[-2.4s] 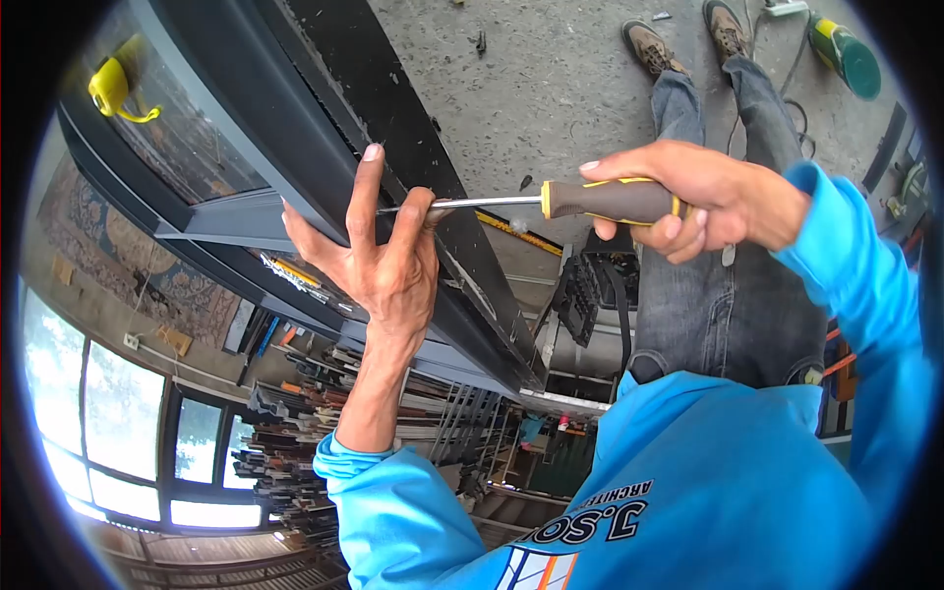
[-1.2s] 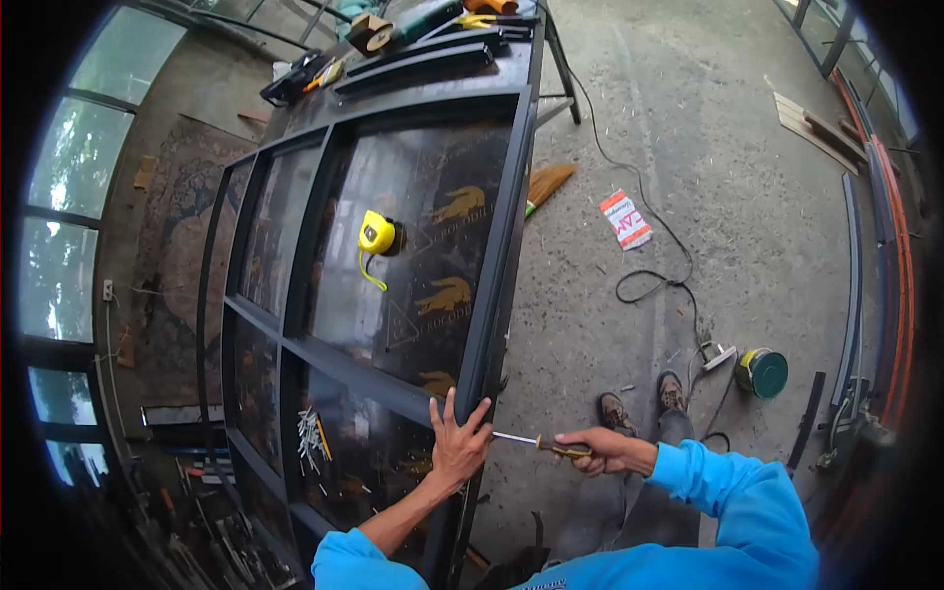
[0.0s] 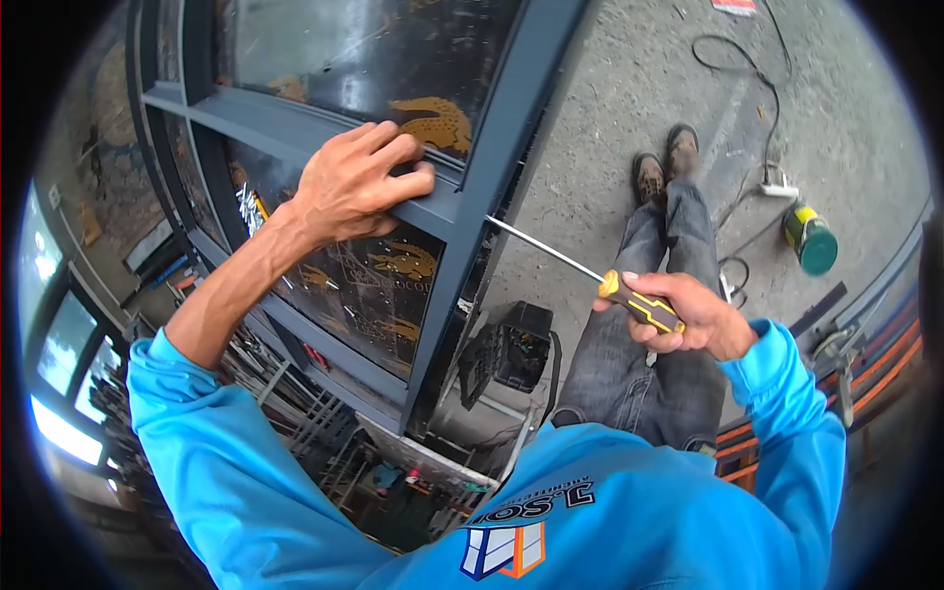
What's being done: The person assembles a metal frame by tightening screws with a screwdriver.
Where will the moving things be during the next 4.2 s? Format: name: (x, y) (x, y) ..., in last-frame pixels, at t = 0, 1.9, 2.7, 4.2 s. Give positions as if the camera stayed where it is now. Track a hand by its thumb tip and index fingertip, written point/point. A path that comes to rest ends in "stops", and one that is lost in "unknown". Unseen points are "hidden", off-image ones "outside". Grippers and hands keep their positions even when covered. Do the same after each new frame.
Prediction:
left hand: (380, 216)/(419, 175) (417, 239)/(413, 176) (408, 232)/(416, 165) (409, 219)/(430, 166)
right hand: (634, 276)/(605, 305) (632, 280)/(611, 306) (632, 302)/(640, 260) (620, 296)/(607, 297)

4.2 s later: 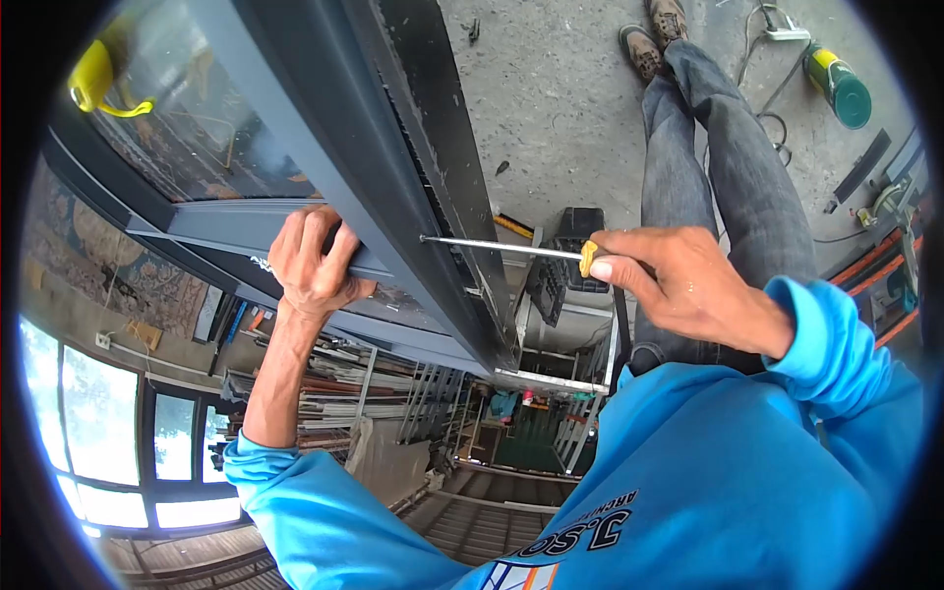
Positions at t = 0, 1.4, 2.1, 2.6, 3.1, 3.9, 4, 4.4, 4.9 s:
yellow and brown screwdriver: (578, 258) (793, 242) hidden hidden (231, 276) (282, 270) (282, 263) (272, 292) (390, 350)
left hand: (371, 258)/(358, 209) (276, 266)/(198, 253) (190, 216)/(194, 226) (110, 278)/(117, 274) (319, 312)/(321, 307) (301, 277)/(296, 276) (298, 269)/(294, 271) (282, 267)/(283, 259) (431, 357)/(428, 357)
right hand: (599, 272)/(595, 262) (790, 261)/(772, 248) unknown

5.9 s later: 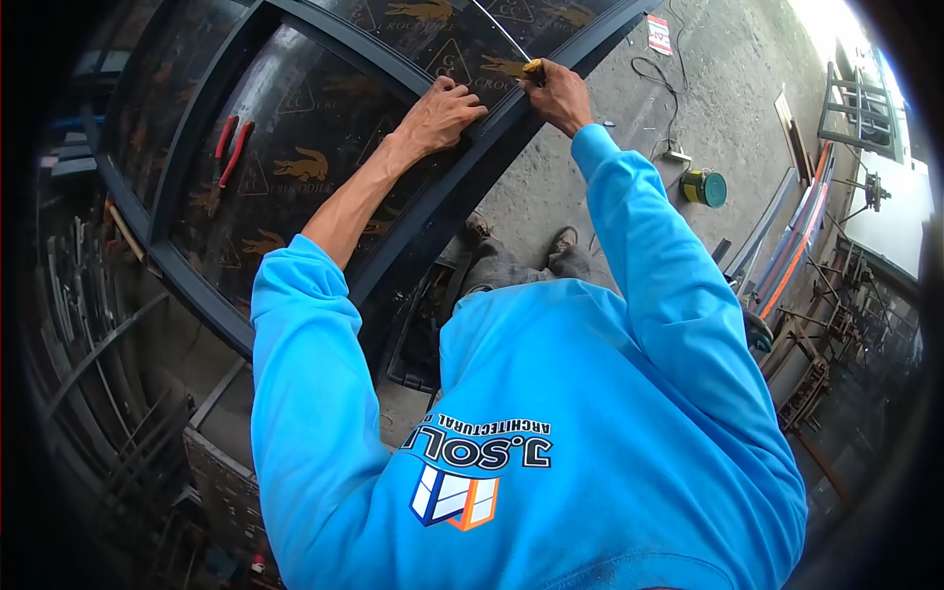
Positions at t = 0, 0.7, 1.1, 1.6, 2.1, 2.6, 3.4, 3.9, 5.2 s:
yellow and brown screwdriver: (528, 63) (600, 143) (626, 233) (655, 318) (610, 292) (524, 266) (583, 203) (574, 217) (541, 202)
small silver screw: hidden (563, 156) (578, 229) (596, 235) hidden hidden (500, 127) (530, 147) (546, 162)
left hand: (457, 123)/(481, 108) (513, 147)/(513, 128) (570, 220)/(570, 216) (590, 234)/(589, 229) (546, 221)/(544, 212) (420, 209)/(414, 197) (514, 139)/(517, 132) (524, 154)/(540, 150) (471, 129)/(471, 109)
right hand: (526, 83)/(527, 70) (567, 165)/(572, 163) (622, 259)/(628, 235) (659, 343)/(652, 314) (621, 317)/(614, 286) (533, 276)/(509, 251) (610, 234)/(606, 213) (585, 237)/(587, 223) (547, 224)/(551, 209)

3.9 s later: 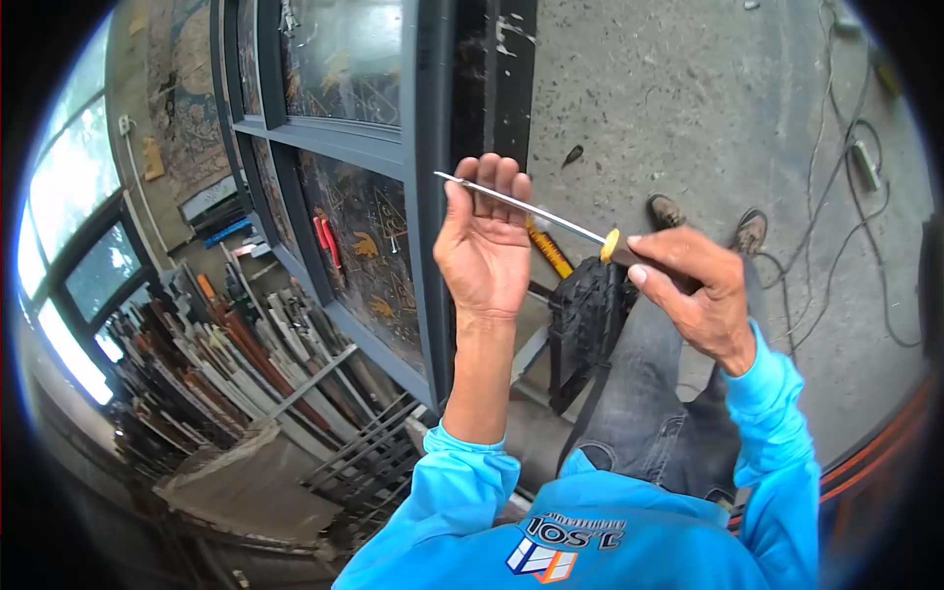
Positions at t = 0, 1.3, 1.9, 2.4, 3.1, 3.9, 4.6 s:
yellow and brown screwdriver: (602, 242) (568, 218) (555, 217) (555, 212) (556, 214) (551, 216) (541, 231)
small silver screw: (443, 176) (496, 172) (477, 171) (488, 169) (487, 165) (454, 173) (429, 171)
left hand: (442, 190)/(466, 164) (399, 182)/(393, 155) (396, 187)/(389, 160) (399, 186)/(392, 162) (406, 188)/(391, 135) (428, 188)/(431, 170) (390, 164)/(325, 132)
right hand: (640, 274)/(639, 243) (602, 246)/(596, 219) (599, 240)/(589, 217) (590, 241)/(576, 211) (590, 246)/(577, 214) (596, 254)/(581, 212) (587, 292)/(596, 226)

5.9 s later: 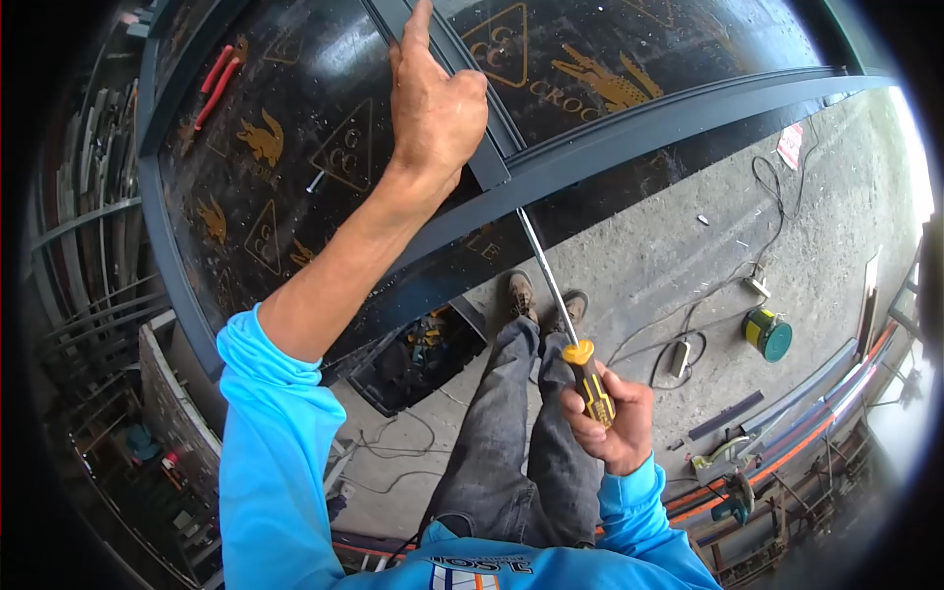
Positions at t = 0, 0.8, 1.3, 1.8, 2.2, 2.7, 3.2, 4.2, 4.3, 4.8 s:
left hand: (462, 83)/(417, 14) (459, 81)/(420, 6) (482, 83)/(429, 19) (478, 83)/(427, 16) (481, 84)/(430, 17) (488, 97)/(436, 18) (479, 84)/(477, 7) (487, 92)/(476, 6) (486, 93)/(473, 7) (497, 97)/outside
right hand: (611, 378)/(574, 353) (574, 383)/(580, 353) (598, 368)/(588, 347) (619, 359)/(567, 353) (582, 385)/(613, 341) (607, 362)/(553, 355) (587, 414)/(557, 365) (582, 379)/(601, 347) (589, 378)/(560, 358) (598, 385)/(594, 351)

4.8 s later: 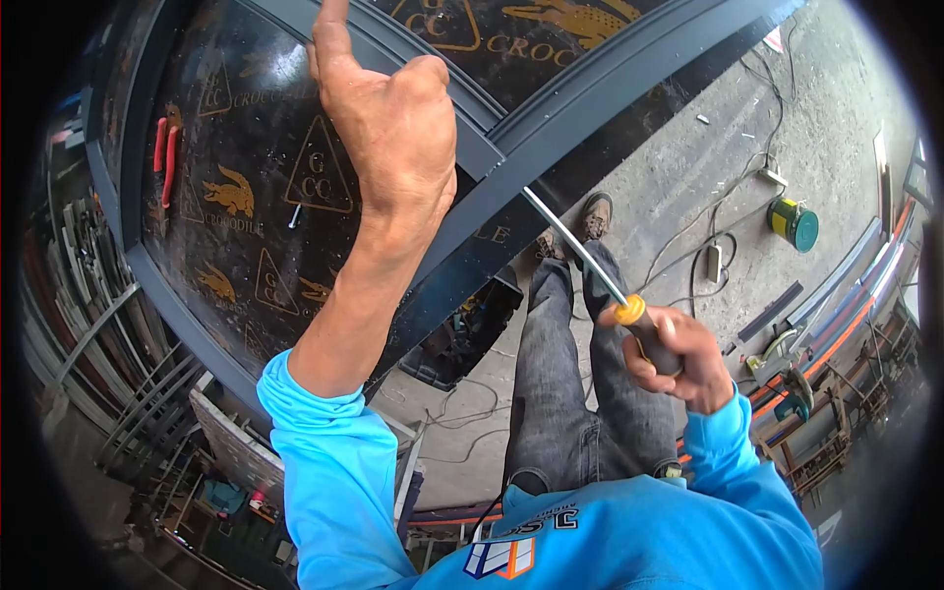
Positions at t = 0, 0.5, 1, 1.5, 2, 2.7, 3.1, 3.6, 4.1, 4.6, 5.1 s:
yellow and brown screwdriver: (622, 301) (629, 295) (618, 296) (618, 293) (621, 303) (663, 318) (662, 308) (664, 310) (675, 308) stops
left hand: (449, 73)/outside (440, 71)/outside (441, 66)/outside (440, 66)/outside (437, 104)/(378, 76) (528, 71)/(494, 81) (568, 90)/(535, 91) (582, 103)/(557, 111) (576, 107)/(551, 104) (569, 107)/(546, 100) (568, 107)/(547, 102)
right hand: (642, 344)/(631, 306) (633, 351)/(645, 293) (639, 329)/(637, 303) (621, 336)/(637, 297) (633, 349)/(654, 312) (663, 360)/(692, 329) (660, 346)/(686, 316) (657, 357)/(662, 315) (682, 337)/(690, 304) (703, 336)/(687, 311) (696, 363)/(689, 307)

